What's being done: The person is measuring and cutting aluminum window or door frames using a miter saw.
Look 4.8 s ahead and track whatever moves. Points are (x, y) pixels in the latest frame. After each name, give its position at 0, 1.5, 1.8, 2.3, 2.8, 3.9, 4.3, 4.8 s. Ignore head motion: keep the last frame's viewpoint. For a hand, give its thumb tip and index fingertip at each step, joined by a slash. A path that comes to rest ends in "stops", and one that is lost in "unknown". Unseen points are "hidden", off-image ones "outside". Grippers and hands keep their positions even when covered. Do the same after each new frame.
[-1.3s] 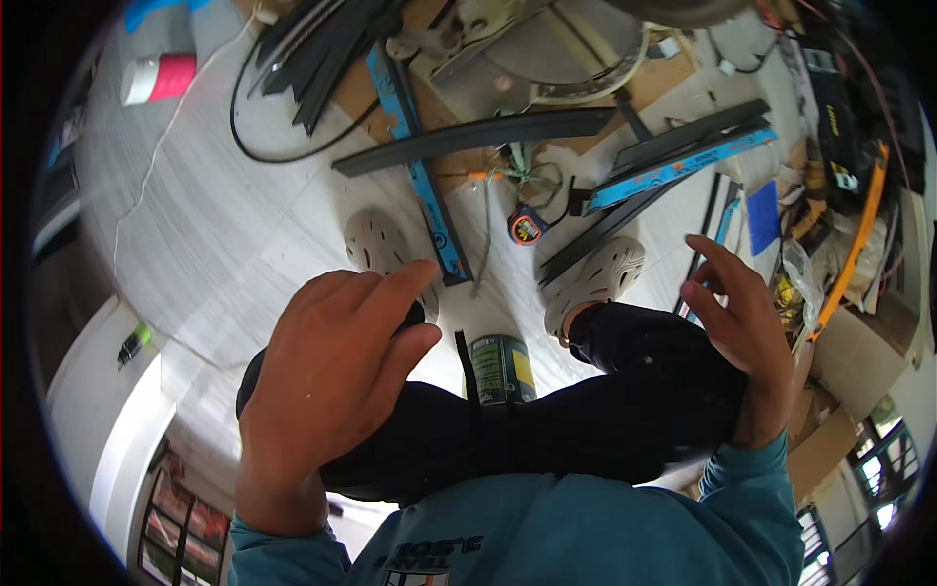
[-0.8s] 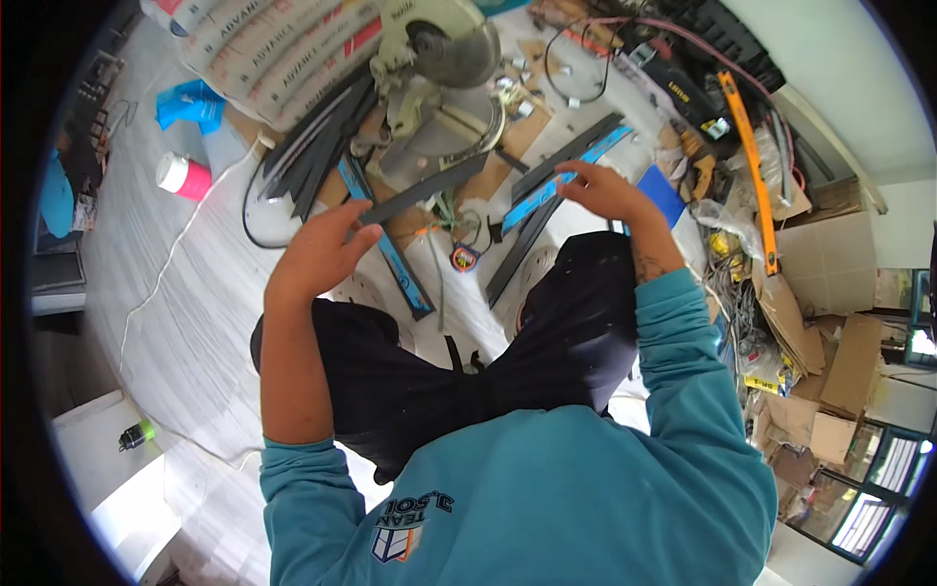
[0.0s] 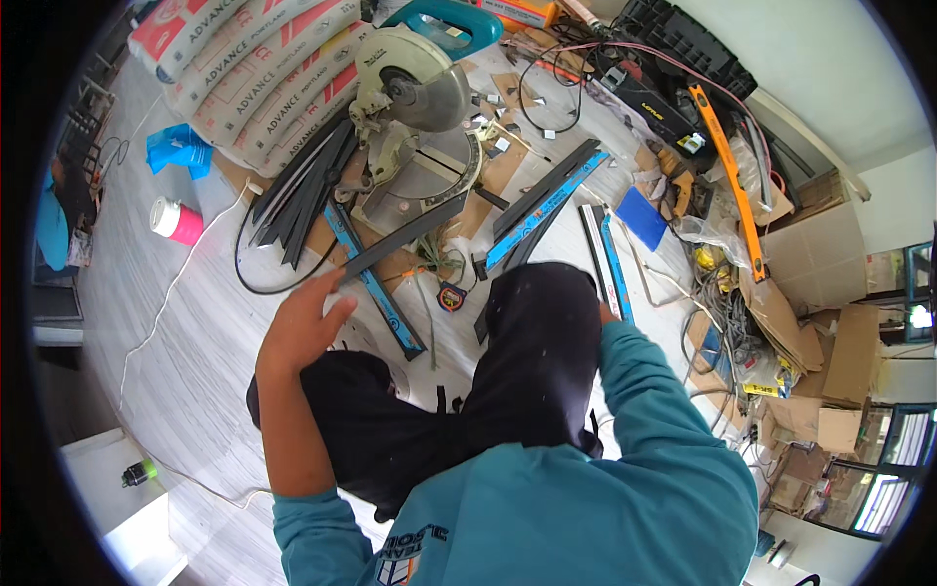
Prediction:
aluminum frame piece with blue film: (546, 209) (577, 178) (587, 169) stops
long dark aluminum frame piece: (515, 261) (550, 244) (568, 234) (582, 236) stops
small black L-shaped corner connector: (479, 267) (479, 267) (479, 267) (479, 267) (501, 277) (456, 257) (438, 248) (438, 248)
left hand: (354, 303)/(342, 274) (395, 284)/(379, 263) (393, 287)/(379, 264) (395, 288)/(381, 267) (387, 297)/(372, 276) (447, 357)/(425, 344) (415, 347)/(406, 311) (384, 320)/(372, 305)
right hand: (565, 305)/(561, 294) (527, 265)/(527, 263) (556, 257)/(553, 253) (553, 268)/(546, 260) (497, 290)/(501, 275) (509, 190)/(506, 166) (510, 199)/(512, 186) (484, 214)/(479, 212)

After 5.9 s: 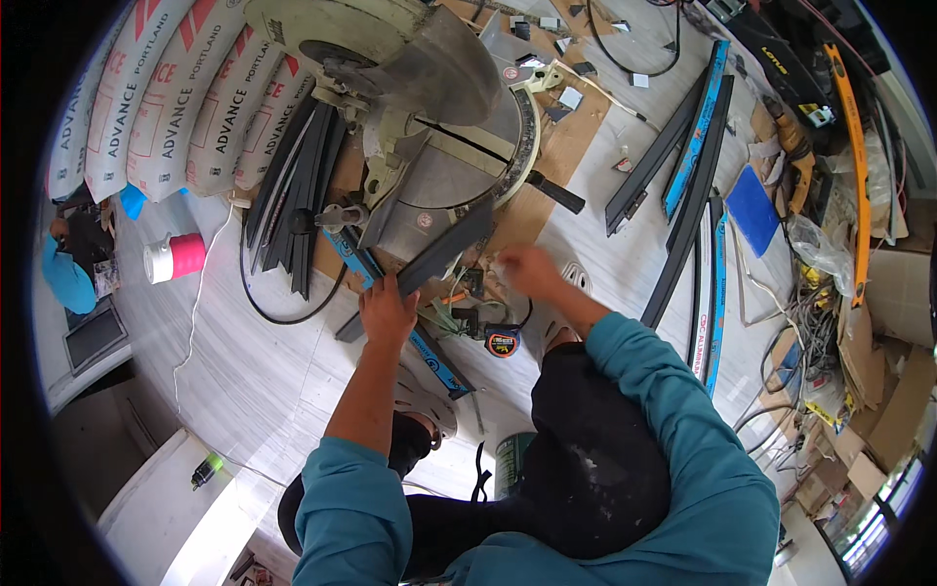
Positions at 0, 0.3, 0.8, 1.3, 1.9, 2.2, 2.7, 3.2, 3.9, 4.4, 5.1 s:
dark aluminum frame piece with mitered ends and blue film underside: (417, 271) (404, 260) (390, 254) (374, 258) stops
Makita miter saw with teal handle: (425, 103) (425, 103) (437, 106) (447, 95) (417, 96) (409, 101) (423, 123) (422, 116) (423, 119) stops
left hand: (415, 297)/(392, 272) (404, 289)/(377, 268) (368, 260)/(353, 254) (392, 194)/(385, 177) (389, 200)/(387, 191) (385, 205)/(382, 198) (381, 198)/(378, 198) (446, 229)/(446, 205) (463, 242)/(436, 203) (460, 239)/(442, 204) (462, 237)/(447, 202)
right hand: (507, 269)/(499, 261) (563, 195)/(560, 184) (551, 202)/(558, 196) (565, 203)/(567, 177) (552, 196)/(578, 178) (539, 182)/(548, 203) (467, 238)/(480, 246) (461, 262)/(468, 263) (478, 263)/(491, 249) stops

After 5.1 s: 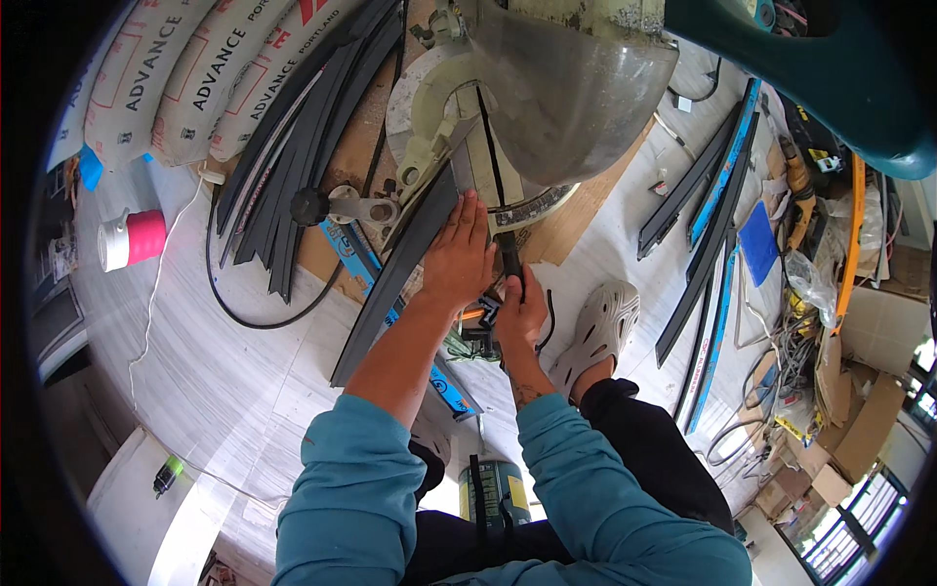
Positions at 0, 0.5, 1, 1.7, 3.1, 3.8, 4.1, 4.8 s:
dark aluminum frame piece with mitered ends and blue film underside: (395, 271) (395, 271) (395, 271) (395, 271) (369, 314) (416, 325) (401, 254) (400, 238)
Makita miter saw with teal handle: (527, 110) (523, 113) (513, 107) (529, 102) (502, 91) stops
left hand: (491, 245)/(479, 202) (493, 245)/(481, 202) (486, 246)/(473, 204) (492, 246)/(480, 204) (382, 339)/(367, 310) (448, 311)/(418, 283) (440, 240)/(380, 222) (430, 221)/(391, 207)
right hand: (509, 277)/(526, 263) (537, 270)/(525, 275) (513, 267)/(502, 274) (515, 266)/(515, 254) (507, 274)/(536, 251) (679, 379)/(683, 344) (749, 346)/(761, 309) unknown

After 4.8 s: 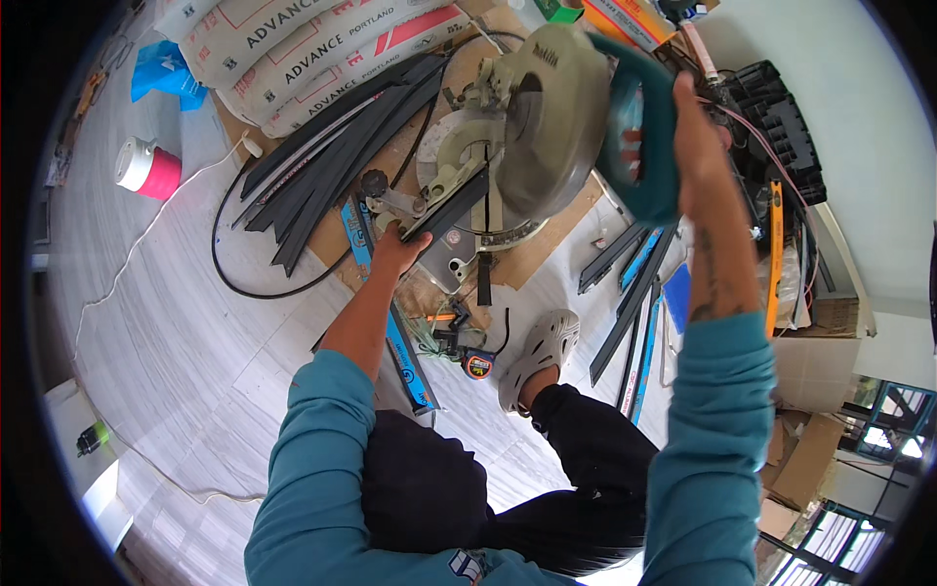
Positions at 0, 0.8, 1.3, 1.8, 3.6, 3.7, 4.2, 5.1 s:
dark aluminum frame piece with mitered ends and blue film underside: (406, 243) (408, 261) (410, 261) stops
Makita miter saw with teal handle: (534, 146) (511, 174) stops
right hand: (681, 76)/(637, 112) (636, 216)/(599, 227) (635, 214)/(596, 227) (636, 214)/(600, 229) (618, 238)/(585, 241) (609, 242)/(578, 242) (641, 208)/(606, 226) (621, 227)/(591, 232)

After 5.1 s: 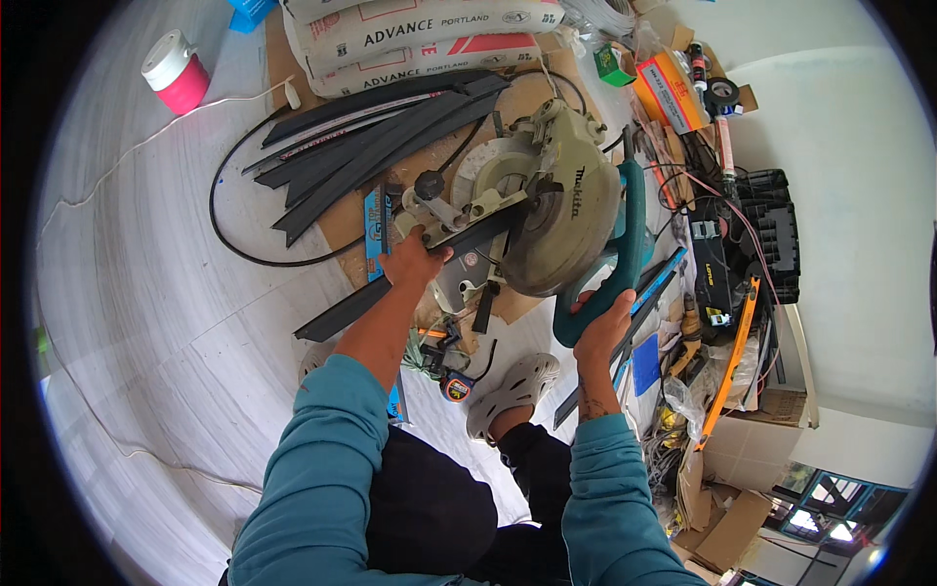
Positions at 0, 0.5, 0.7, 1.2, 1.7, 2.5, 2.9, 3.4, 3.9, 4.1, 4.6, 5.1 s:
dark aluminum frame piece with mitered ends and blue film underside: (416, 270) (402, 273) (364, 298) (287, 353) (325, 265) (416, 258) (414, 263) stops
Makita miter saw with teal handle: (545, 208) (530, 210) (539, 217) (560, 219) (572, 210) (569, 213) (550, 215) stops
left hand: (450, 252)/(423, 230) (400, 274)/(380, 272) (335, 300)/(319, 328) (251, 371)/(268, 382) (392, 263)/(348, 247) (445, 249)/(405, 223) (451, 249)/(416, 228) stops
right hand: (634, 291)/(602, 288) (603, 301)/(571, 294) (598, 293)/(577, 290) (647, 246)/(620, 247) (685, 213)/(655, 213) (674, 249)/(642, 254) (651, 276)/(623, 276) (642, 282)/(614, 282) (651, 277)/(622, 278) (649, 279)/(619, 281) stops

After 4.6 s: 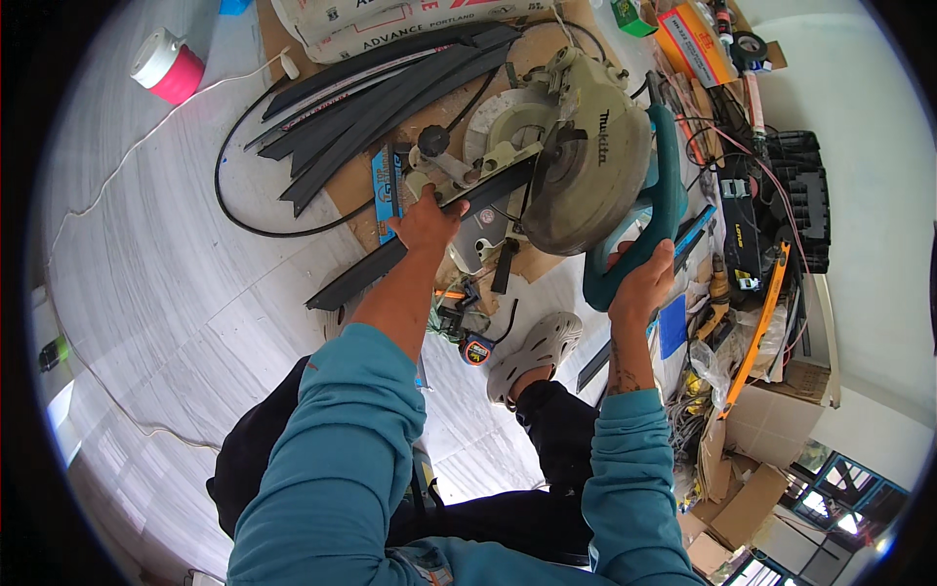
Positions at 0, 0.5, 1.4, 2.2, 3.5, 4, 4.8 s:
Makita miter saw with teal handle: (565, 168) (564, 170) (566, 172) (565, 173) (559, 177) (563, 182) (668, 289)
left hand: (465, 204)/(433, 189) (469, 209)/(433, 191) (468, 206)/(432, 190) (467, 206)/(434, 195) (467, 203)/(433, 191) (451, 211)/(412, 193) outside/(238, 488)
right hand: (671, 243)/(642, 241) (670, 244)/(640, 243) (669, 242)/(640, 241) (673, 241)/(642, 240) (654, 249)/(628, 245) (623, 261)/(604, 248) (702, 192)/(718, 189)

